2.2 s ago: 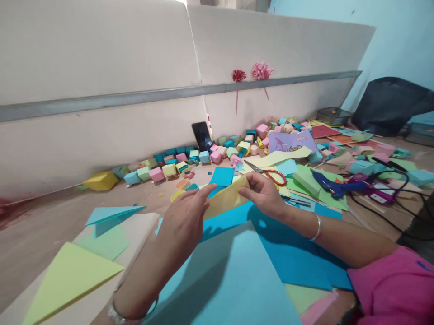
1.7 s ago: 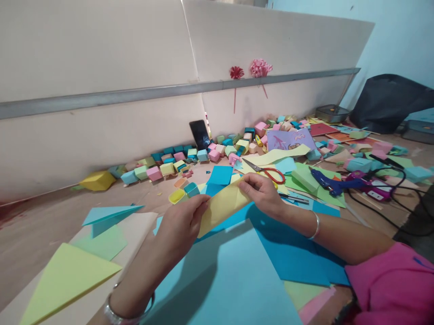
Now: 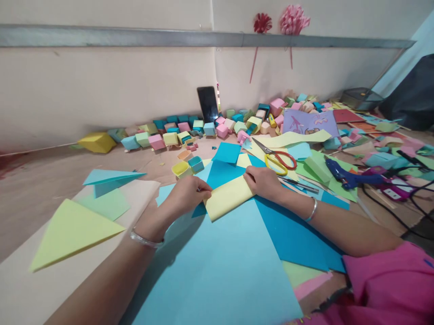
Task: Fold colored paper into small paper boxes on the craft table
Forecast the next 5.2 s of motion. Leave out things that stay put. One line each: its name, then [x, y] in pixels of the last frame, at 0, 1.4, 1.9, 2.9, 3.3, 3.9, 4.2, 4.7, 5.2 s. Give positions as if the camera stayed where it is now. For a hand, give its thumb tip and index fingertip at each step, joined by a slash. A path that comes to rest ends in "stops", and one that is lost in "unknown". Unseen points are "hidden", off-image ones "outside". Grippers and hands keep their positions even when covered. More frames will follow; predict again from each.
pale yellow square of paper: [229, 198] [229, 199] [229, 198] [230, 198] [235, 195] [240, 193] [241, 194] [233, 195] [240, 192]
right hand: [246, 174]/[247, 177] [246, 175]/[249, 179] [246, 176]/[249, 179] [246, 176]/[248, 179] [246, 176]/[248, 178] [244, 176]/[248, 178] [245, 175]/[247, 176] [244, 193]/[243, 194] [265, 214]/[247, 194]

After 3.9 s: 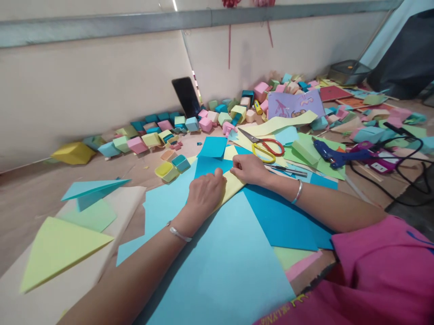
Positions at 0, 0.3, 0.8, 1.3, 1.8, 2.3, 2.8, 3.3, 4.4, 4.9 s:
pale yellow square of paper: [229, 187] [231, 187] [221, 190] [229, 186] [230, 187] [229, 189] [227, 190] [216, 195] [219, 189] [224, 195]
left hand: [224, 179]/[218, 178] [229, 189]/[229, 173] [232, 196]/[227, 177] [233, 197]/[229, 170] [234, 196]/[230, 171] [235, 198]/[230, 172] [233, 200]/[227, 170] [195, 231]/[177, 183] [242, 238]/[231, 195] [230, 224]/[215, 194]
right hand: [232, 169]/[236, 170] [233, 168]/[236, 169] [232, 187]/[231, 188] [255, 205]/[236, 187] [276, 186]/[258, 171] [266, 183]/[257, 179] [232, 191]/[228, 182] [234, 187]/[230, 186] [231, 179]/[223, 170] [232, 181]/[227, 173]

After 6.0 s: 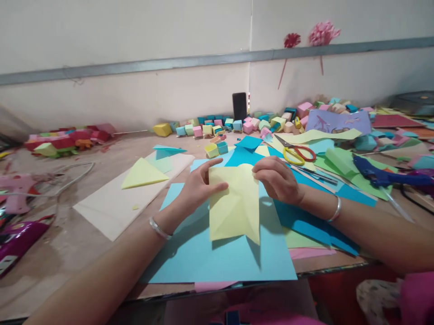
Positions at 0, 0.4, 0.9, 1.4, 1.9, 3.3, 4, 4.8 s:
pale yellow square of paper: [235, 203] [221, 197] [225, 200] [226, 187] [229, 189] [236, 182] [237, 192] [239, 192]
left hand: [231, 183]/[223, 160] [222, 181]/[220, 164] [229, 193]/[222, 163] [213, 181]/[215, 159] [217, 182]/[222, 165] [218, 174]/[221, 173] [218, 187]/[221, 188] [240, 176]/[228, 182]
right hand: [260, 179]/[253, 181] [240, 216]/[225, 221] [235, 236]/[214, 245] [243, 195]/[238, 194] [249, 200]/[241, 197] [253, 165]/[253, 170] [252, 176]/[255, 179] [252, 177]/[255, 179]

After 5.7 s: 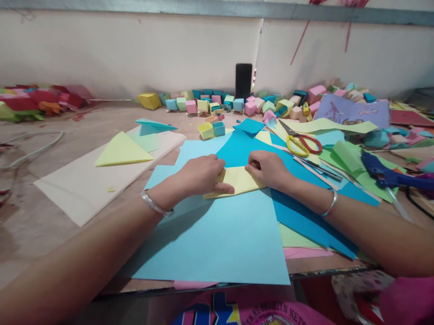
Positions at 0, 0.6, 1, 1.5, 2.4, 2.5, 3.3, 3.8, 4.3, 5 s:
left hand: [233, 191]/[218, 177] [236, 193]/[232, 192] [222, 201]/[221, 209] [208, 159]/[199, 170] [222, 204]/[238, 194] [222, 204]/[237, 197] [199, 211]/[209, 209] [225, 205]/[240, 191] [227, 202]/[234, 189] [224, 201]/[242, 182]
right hand: [248, 166]/[252, 168] [248, 166]/[253, 168] [247, 167]/[252, 169] [247, 168]/[253, 170] [247, 168]/[252, 169] [247, 168]/[252, 169] [247, 167]/[252, 169] [246, 168]/[250, 169] [242, 197]/[247, 201] [273, 198]/[279, 215]

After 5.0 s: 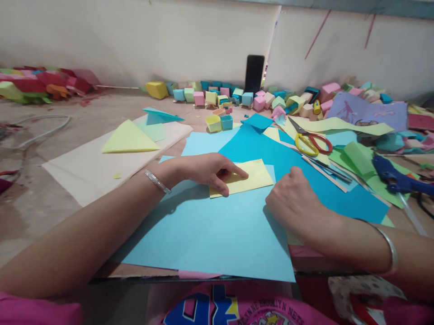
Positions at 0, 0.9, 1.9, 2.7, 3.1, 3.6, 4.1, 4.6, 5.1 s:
pale yellow square of paper: [241, 179] [237, 187] [244, 152] [226, 171] [233, 167] stops
left hand: [229, 195]/[247, 177] [214, 137]/[226, 139] [222, 138]/[221, 123] [222, 149]/[225, 151] [224, 186]/[233, 150] [227, 181]/[236, 150] [223, 192]/[239, 154] [223, 191]/[240, 164] [223, 192]/[240, 163]
right hand: [278, 195]/[284, 212] [245, 175]/[240, 165] [273, 138]/[271, 134] [244, 191]/[242, 195] [239, 179]/[254, 183] [237, 178]/[253, 181] [238, 176]/[251, 180] stops

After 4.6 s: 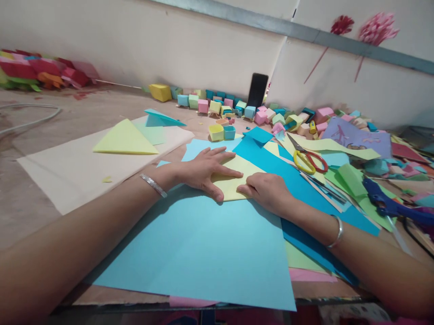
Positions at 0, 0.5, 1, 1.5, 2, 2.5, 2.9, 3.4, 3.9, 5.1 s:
pale yellow square of paper: [236, 179] [235, 179] [236, 178] [237, 179] [240, 179] [239, 179] [240, 178] [238, 180] [242, 175] [232, 164]
left hand: [224, 204]/[242, 176] [224, 204]/[242, 175] [234, 202]/[243, 176] [234, 201]/[242, 176] [233, 201]/[243, 177] [234, 200]/[243, 178] [237, 202]/[242, 176] [218, 208]/[241, 172] [235, 185]/[236, 182] [233, 179]/[226, 175]
right hand: [240, 187]/[251, 193] [240, 186]/[250, 193] [240, 186]/[250, 194] [235, 191]/[253, 196] [256, 195]/[270, 191] [245, 194]/[255, 194] [246, 194]/[257, 194] [253, 168]/[261, 179] [268, 167]/[255, 159] [253, 175]/[249, 179]

